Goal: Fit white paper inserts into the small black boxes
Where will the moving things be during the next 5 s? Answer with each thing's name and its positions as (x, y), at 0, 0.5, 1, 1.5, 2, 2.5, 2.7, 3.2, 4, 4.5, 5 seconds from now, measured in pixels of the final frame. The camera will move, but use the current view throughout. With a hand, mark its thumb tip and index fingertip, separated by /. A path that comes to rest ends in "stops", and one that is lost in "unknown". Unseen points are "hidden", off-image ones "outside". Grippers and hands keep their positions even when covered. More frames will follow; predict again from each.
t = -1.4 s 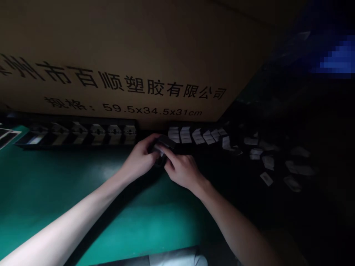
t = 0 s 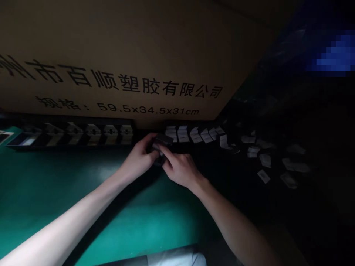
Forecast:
stack of white paper inserts: (254, 151) (254, 151) (254, 151) (254, 151) (254, 151) (254, 151) (254, 151) (255, 151) (248, 150) (251, 153) (164, 173)
left hand: (158, 152)/(165, 139) (157, 150)/(161, 137) (158, 150)/(161, 138) (157, 151)/(161, 139) (161, 153)/(164, 138) (159, 149)/(162, 135) (163, 147)/(165, 138) (164, 139)/(163, 136) (150, 131)/(158, 138) (148, 131)/(159, 138) (145, 131)/(158, 136)
right hand: (168, 160)/(155, 144) (166, 158)/(158, 144) (166, 159)/(158, 144) (176, 178)/(156, 163) unknown

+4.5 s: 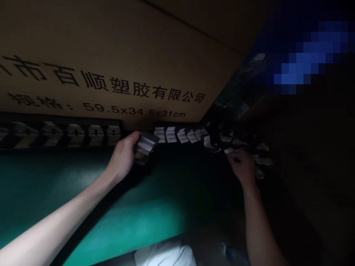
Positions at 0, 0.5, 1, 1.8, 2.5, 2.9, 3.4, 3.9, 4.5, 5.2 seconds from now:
small black box: (145, 148) (146, 147) (141, 145) (139, 143) (140, 144) (150, 143) (158, 141) (158, 142) (162, 141) (163, 142)
stack of white paper inserts: (230, 151) (154, 170) (150, 161) (152, 167) (151, 165) (159, 152) (165, 147) (165, 147) (160, 149) (161, 152)
left hand: (138, 132)/(149, 139) (135, 132)/(147, 137) (131, 129)/(141, 136) (128, 129)/(140, 136) (131, 129)/(141, 134) (145, 138)/(149, 136) (156, 147)/(154, 129) (157, 144)/(158, 138) (159, 147)/(159, 140) (162, 150)/(159, 131)
right hand: (230, 153)/(232, 153) (157, 175)/(149, 167) (165, 159)/(158, 162) (150, 178)/(148, 168) (154, 171)/(151, 165) (161, 158)/(161, 150) (165, 156)/(168, 139) (166, 155)/(167, 143) (164, 157)/(155, 145) (165, 147)/(166, 144)

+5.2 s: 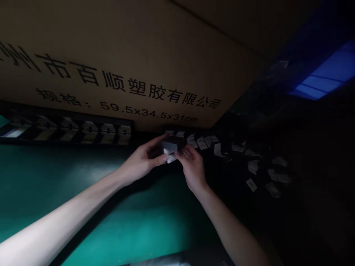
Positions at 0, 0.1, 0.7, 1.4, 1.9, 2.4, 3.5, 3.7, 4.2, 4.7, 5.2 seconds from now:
small black box: (173, 146) (174, 147) (174, 148) (171, 146) (169, 144) (168, 145) (169, 146) (170, 147) (168, 145) (167, 144) (163, 145)
stack of white paper inserts: (170, 156) (170, 157) (170, 157) (172, 156) (167, 152) (166, 152) (165, 152) (166, 152) (165, 150) (166, 149) (161, 150)
left hand: (172, 155)/(169, 134) (173, 157)/(170, 137) (174, 156)/(170, 139) (170, 150)/(170, 141) (167, 145)/(169, 136) (168, 156)/(166, 134) (169, 156)/(166, 137) (169, 157)/(167, 138) (168, 154)/(165, 137) (166, 154)/(167, 139) (165, 144)/(164, 141)
right hand: (174, 151)/(175, 148) (174, 152)/(175, 149) (173, 152)/(177, 147) (176, 149)/(175, 148) (171, 156)/(168, 151) (172, 158)/(167, 154) (172, 159)/(164, 160) (172, 160)/(163, 158) (173, 159)/(163, 153) (188, 154)/(184, 152) (172, 159)/(178, 171)

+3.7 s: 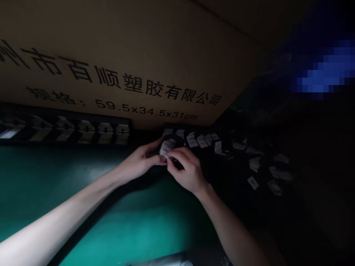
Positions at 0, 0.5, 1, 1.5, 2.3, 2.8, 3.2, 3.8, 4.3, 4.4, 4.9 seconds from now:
small black box: (169, 146) (167, 144) (166, 143) (161, 144) (157, 147) (158, 145) (157, 148) (153, 149) stops
stack of white paper inserts: (165, 151) (163, 149) (164, 148) (160, 149) (158, 153) (158, 151) (156, 155) (153, 157) stops
left hand: (167, 156)/(165, 136) (166, 153)/(164, 135) (165, 153)/(165, 138) (163, 142)/(162, 139) (168, 152)/(164, 150) (168, 149)/(165, 147) (162, 144)/(162, 146) (161, 146)/(159, 149) (161, 150)/(158, 151) stops
right hand: (171, 159)/(161, 157) (172, 159)/(161, 152) (187, 153)/(183, 151) (171, 158)/(177, 170) (171, 156)/(171, 168) (173, 154)/(174, 166) (171, 155)/(176, 168) (171, 155)/(176, 168) stops

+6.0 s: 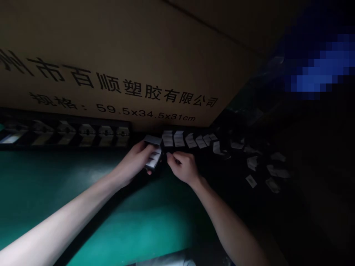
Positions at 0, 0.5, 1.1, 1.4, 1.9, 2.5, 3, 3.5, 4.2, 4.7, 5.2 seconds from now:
small black box: (154, 151) (153, 152) (155, 151) (160, 147) (163, 149) (163, 151) (171, 155) (170, 153) (171, 155) (166, 150) (162, 147)
stack of white paper inserts: (154, 158) (154, 159) (155, 157) (161, 150) (162, 153) (163, 157) (169, 160) (168, 158) (170, 160) (163, 154) (161, 151)
single white paper insert: (251, 182) (251, 182) (251, 182) (251, 182) (251, 182) (251, 182) (251, 182) (252, 178) (249, 181) (192, 159) (185, 141)
left hand: (160, 146)/(157, 150) (161, 147)/(158, 150) (163, 147)/(160, 149) (168, 159)/(162, 139) (173, 158)/(166, 140) (174, 169)/(166, 143) (180, 169)/(169, 145) (179, 168)/(167, 143) (180, 169)/(168, 144) (176, 160)/(167, 139) (173, 159)/(162, 138)
right hand: (169, 155)/(177, 168) (168, 155)/(175, 168) (168, 155)/(175, 168) (176, 148)/(176, 161) (180, 147)/(177, 159) (181, 161)/(185, 177) (246, 189)/(243, 195) (250, 183)/(249, 178) (249, 181)/(249, 177) (194, 165)/(194, 153) (188, 145)/(190, 144)

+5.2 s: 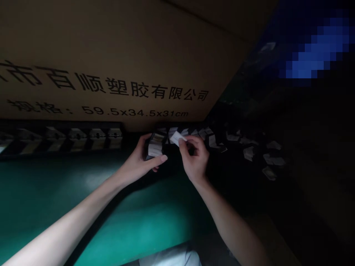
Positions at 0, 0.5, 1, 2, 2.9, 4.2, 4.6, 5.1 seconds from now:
small black box: (156, 146) (156, 147) (156, 147) (160, 149) (161, 151) (204, 148) (206, 144) (207, 144)
stack of white paper inserts: (155, 150) (155, 151) (155, 152) (159, 154) (160, 156) (204, 152) (206, 149) (207, 148)
single white paper insert: (177, 138) (181, 140) (169, 143) (161, 144) (162, 145) (202, 145) (204, 143) (205, 143)
left hand: (167, 156)/(156, 137) (167, 158)/(156, 138) (167, 156)/(156, 137) (168, 160)/(159, 138) (170, 163)/(162, 140) (168, 161)/(169, 144) (168, 161)/(170, 147) (164, 156)/(168, 155)
right hand: (182, 142)/(183, 140) (179, 143)/(181, 130) (174, 148)/(175, 146) (170, 147)/(163, 146) (171, 146)/(166, 145) (208, 143)/(205, 137) (212, 138)/(207, 134) (214, 149)/(211, 137)

